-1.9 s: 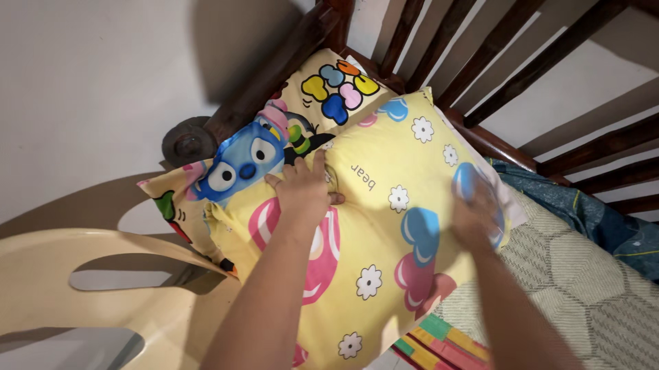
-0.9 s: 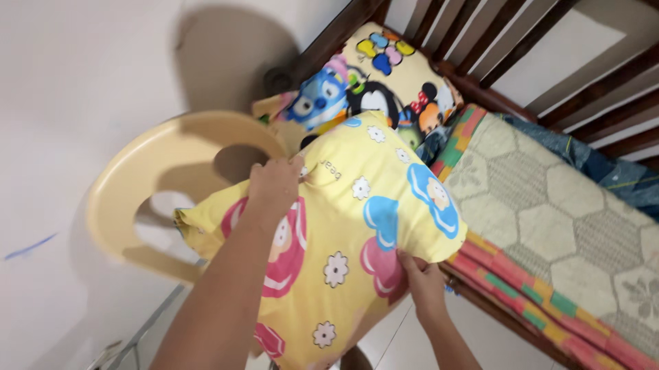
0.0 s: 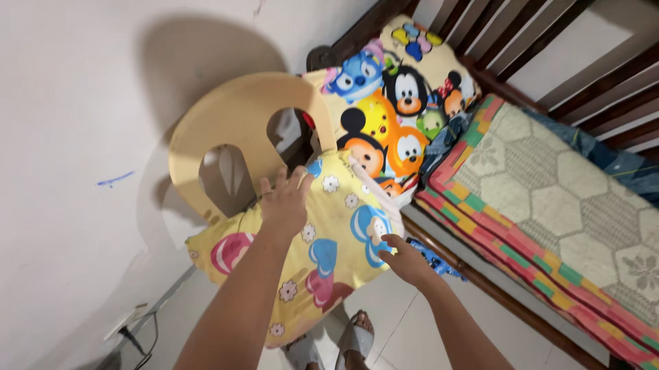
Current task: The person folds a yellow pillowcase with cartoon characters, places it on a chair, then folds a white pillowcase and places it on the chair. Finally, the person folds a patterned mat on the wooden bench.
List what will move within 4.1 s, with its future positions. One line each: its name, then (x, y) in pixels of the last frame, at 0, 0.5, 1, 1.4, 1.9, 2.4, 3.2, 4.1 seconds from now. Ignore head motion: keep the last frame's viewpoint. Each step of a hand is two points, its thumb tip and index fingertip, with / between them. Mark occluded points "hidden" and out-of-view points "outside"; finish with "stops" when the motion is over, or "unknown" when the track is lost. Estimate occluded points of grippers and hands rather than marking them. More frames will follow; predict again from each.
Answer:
cartoon character pillow: (391, 115) (391, 115) (391, 115) (337, 43) (351, 36) (393, 33) (644, 12) outside
left hand: (296, 200)/(309, 176) (338, 154)/(348, 121) (304, 112)/(300, 78) (272, 100)/(265, 80) (277, 105)/(269, 87) (363, 124)/(344, 96) (554, 23)/outside outside
right hand: (380, 255)/(385, 241) (407, 194)/(410, 177) (353, 122)/(357, 104) (301, 120)/(292, 86) (311, 99)/(321, 103) (399, 85)/(405, 107) outside/(570, 28) outside

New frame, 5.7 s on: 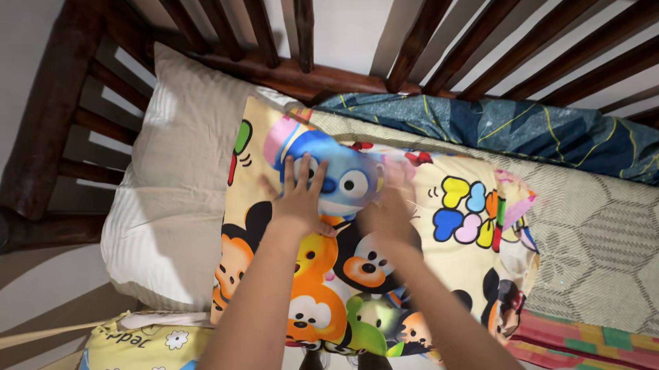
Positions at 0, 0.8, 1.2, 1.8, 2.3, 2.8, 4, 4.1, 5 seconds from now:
cartoon character pillow: (366, 242) (391, 220) (381, 234) (382, 238) (375, 232) (350, 226) (360, 217) (360, 222) (345, 245)
left hand: (331, 238)/(321, 166) (356, 173)/(336, 138) (380, 233)/(386, 226) (348, 200)/(337, 172) (383, 288)/(388, 280) (303, 243)/(281, 211) (230, 203)/(215, 181) (244, 206)/(227, 178) (304, 209)/(295, 177)
right hand: (368, 205)/(371, 186) (482, 258)/(492, 242) (461, 209)/(486, 186) (479, 325)/(506, 306) (409, 253)/(420, 227) (445, 221)/(458, 195) (290, 304)/(273, 291) (309, 323)/(293, 319) (353, 232)/(350, 212)

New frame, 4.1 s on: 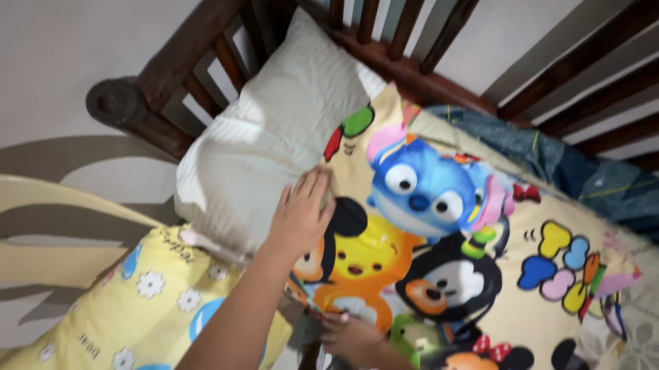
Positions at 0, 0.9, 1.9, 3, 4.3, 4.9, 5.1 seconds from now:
cartoon character pillow: (438, 265) (413, 282) (421, 275) (409, 281) (434, 297) hidden hidden
left hand: (332, 205)/(325, 170) (383, 229)/(388, 195) (429, 257)/(430, 204) (430, 262)/(427, 201) (391, 227)/(379, 174) unknown
right hand: (335, 344)/(319, 334) (426, 272)/(427, 250) (422, 355)/(460, 327) (505, 275)/(535, 255) (572, 362)/outside unknown

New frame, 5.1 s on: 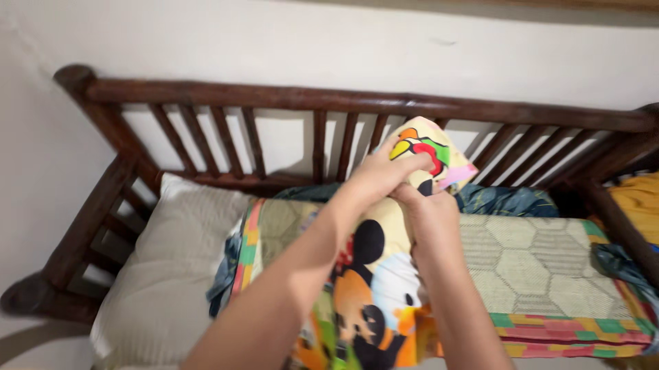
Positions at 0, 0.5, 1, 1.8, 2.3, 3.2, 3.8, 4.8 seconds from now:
cartoon character pillow: (376, 262) (441, 263) (361, 302) (318, 302) (323, 324) (334, 320) (333, 309) (333, 316)
left hand: (427, 164)/(408, 139) (409, 204)/(382, 174) (288, 259)/(291, 241) (291, 277)/(292, 251) (304, 270)/(302, 250) (280, 271)/(274, 260) (277, 297)/(264, 278) (299, 293)/(298, 271)
right hand: (395, 187)/(397, 176) (364, 232)/(389, 222) (280, 295)/(288, 280) (415, 264)/(424, 261) outside/(294, 366) (251, 349)/(250, 332) (308, 245)/(311, 236) outside

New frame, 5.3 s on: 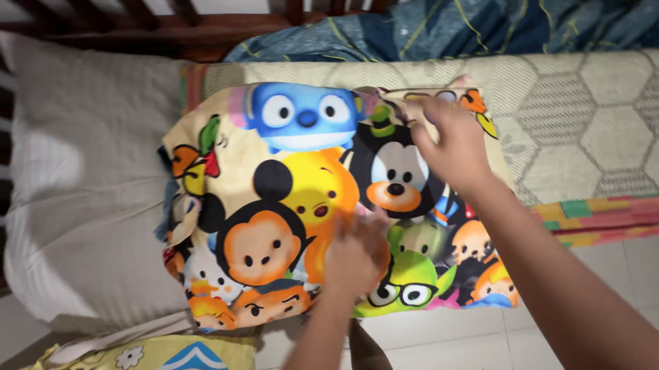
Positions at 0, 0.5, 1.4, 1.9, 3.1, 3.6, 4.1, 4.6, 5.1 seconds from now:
cartoon character pillow: (340, 206) (342, 209) (321, 189) (344, 173) (356, 178) (349, 182) (342, 186) (347, 183) (338, 185)
left hand: (378, 249)/(381, 221) (383, 165)/(388, 144) (434, 134)/(444, 112) (461, 275)/(452, 266) (465, 130)/(451, 113) (435, 216)/(440, 216) (421, 248)/(441, 217) (405, 117)/(408, 83) (378, 132)/(376, 93)
right hand: (414, 134)/(407, 123) (417, 313)/(390, 289) (462, 305)/(475, 288) (493, 127)/(514, 102) (499, 287)/(522, 273) (443, 209)/(468, 186) (485, 185)/(511, 165) (410, 285)/(431, 250) (387, 128)/(388, 93)

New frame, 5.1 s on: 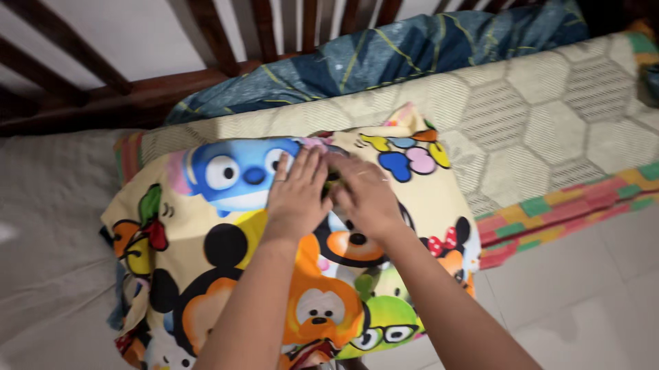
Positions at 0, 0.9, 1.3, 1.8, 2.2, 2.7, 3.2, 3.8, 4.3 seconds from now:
cartoon character pillow: (299, 252) (318, 269) (309, 267) (303, 257) (272, 255) (243, 278) (246, 285) (223, 317) (214, 330)
left hand: (333, 191)/(325, 155) (179, 227)/(170, 205) (168, 245)/(159, 223) (191, 249)/(177, 219) (232, 251)/(192, 209) (249, 256)/(222, 196) (242, 234)/(240, 229) (167, 303)/(83, 289) (130, 336)/(109, 332)
right hand: (337, 190)/(331, 158) (211, 254)/(197, 240) (231, 182)/(231, 170) (240, 305)/(226, 290) outside/(276, 353) (352, 237)/(385, 215) (368, 246)/(367, 261) (324, 268)/(345, 236) (311, 280)/(333, 250)

